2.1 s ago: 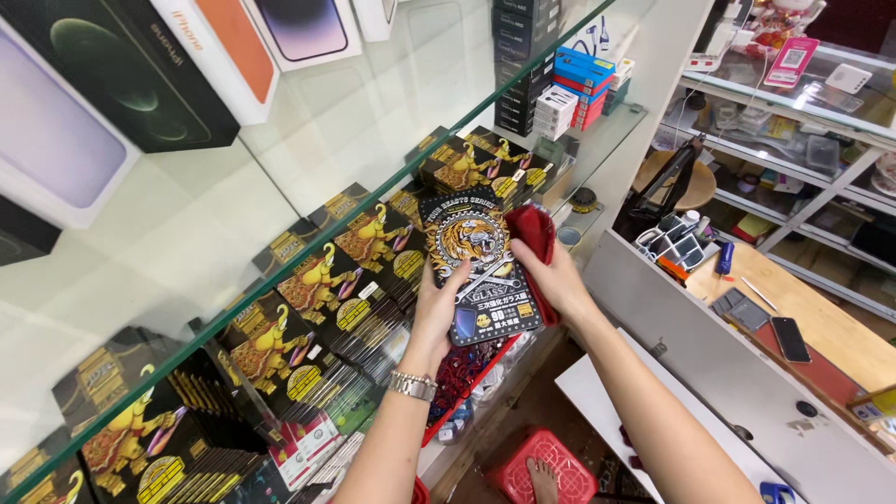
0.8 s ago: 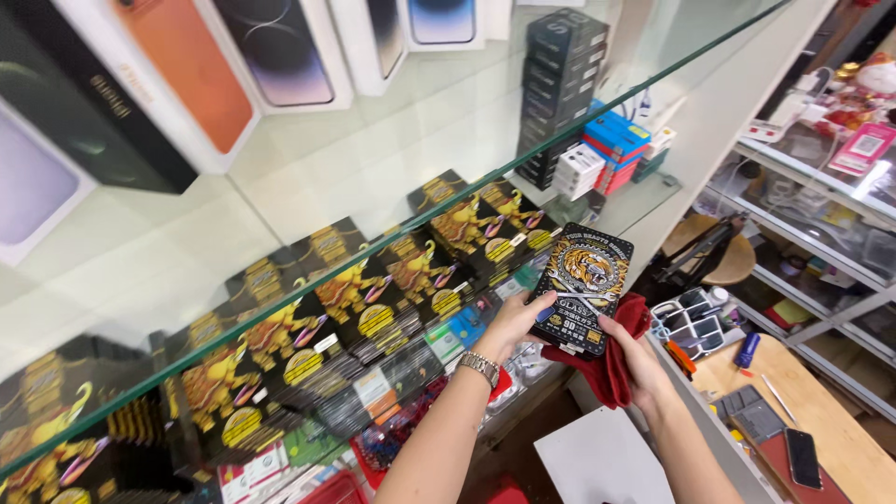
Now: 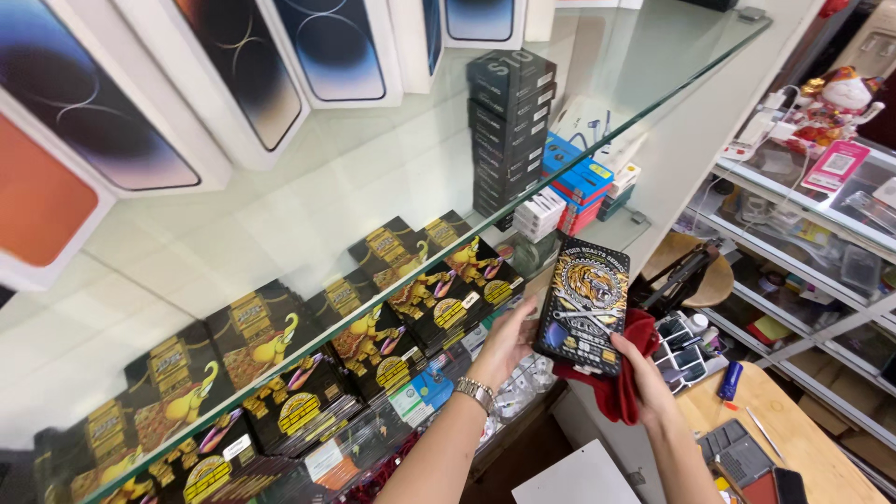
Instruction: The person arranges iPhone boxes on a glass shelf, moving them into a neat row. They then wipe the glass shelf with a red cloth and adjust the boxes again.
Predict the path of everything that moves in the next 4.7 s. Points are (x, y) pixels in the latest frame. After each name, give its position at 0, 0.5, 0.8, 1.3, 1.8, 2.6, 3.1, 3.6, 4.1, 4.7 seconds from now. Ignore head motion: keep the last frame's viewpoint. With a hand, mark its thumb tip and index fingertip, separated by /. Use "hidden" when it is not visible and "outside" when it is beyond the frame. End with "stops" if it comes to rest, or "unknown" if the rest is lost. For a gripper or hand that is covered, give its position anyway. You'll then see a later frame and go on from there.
red cloth: (624, 371) (514, 346) (417, 369) (287, 412) outside outside outside outside outside outside
stack of tiger-print screen protector packs: (585, 305) (438, 331) (321, 376) (203, 408) (151, 420) stops
left hand: (534, 296)/(545, 308) (399, 338)/(408, 329) (281, 397)/(293, 383) (176, 423)/(181, 418) (16, 492)/(48, 470) outside outside outside outside outside
right hand: (617, 337)/(604, 331) (500, 315)/(490, 316) (382, 349)/(391, 339) (256, 389)/(278, 371) (66, 465)/(78, 472) outside outside outside outside outside

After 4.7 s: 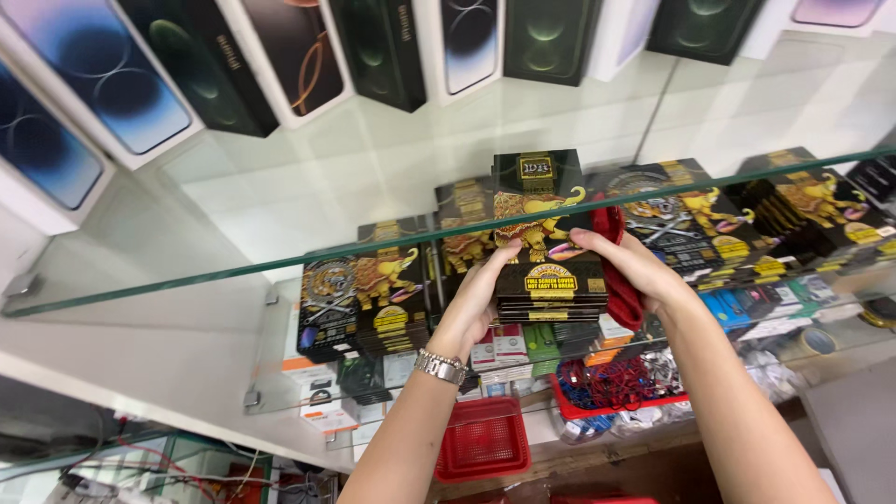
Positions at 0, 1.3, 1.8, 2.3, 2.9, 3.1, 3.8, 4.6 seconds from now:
red cloth: (617, 273) (839, 184) (768, 211) (540, 227) (356, 300) (352, 308) (347, 305) (379, 275)
stack of gold elephant screen protector packs: (545, 232) (747, 203) (844, 252) stops
left hand: (514, 244)/(525, 248) (733, 252)/(716, 265) (730, 247)/(741, 273) (454, 227)/(460, 231) (319, 294)/(332, 309) (319, 294)/(337, 307) (332, 291)/(343, 299) (312, 306)/(337, 309)
right hand: (572, 235)/(556, 251) (844, 151)/(852, 158) (789, 163)/(745, 180) (557, 186)/(534, 188) (342, 297)/(357, 254) (336, 308)/(355, 272) (327, 294)/(341, 289) (363, 263)/(383, 253)

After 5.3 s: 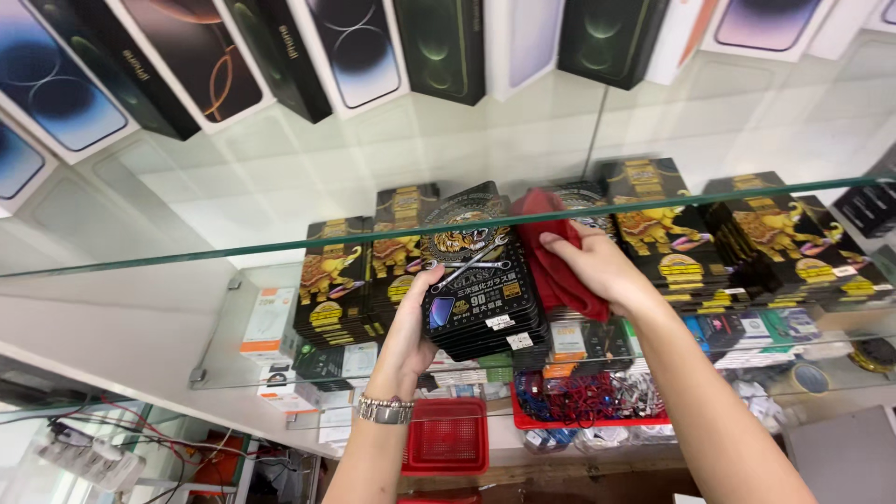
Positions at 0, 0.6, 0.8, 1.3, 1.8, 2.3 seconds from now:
red cloth: (554, 256) (820, 291) (844, 289) (725, 255) (761, 228) (450, 283)
thick stack of tiger-print screen protector packs: (476, 270) (623, 228) (645, 212) (652, 194) (679, 190) (679, 190)
left hand: (436, 267)/(461, 278) (589, 219)/(598, 228) (617, 196)/(621, 205) (633, 189)/(617, 203) (621, 208)/(586, 195) (413, 258)/(415, 257)
right hand: (544, 238)/(536, 243) (832, 252)/(811, 258) (870, 250)/(839, 250) (720, 209)/(706, 213) (747, 245)/(771, 215) (445, 275)/(434, 248)

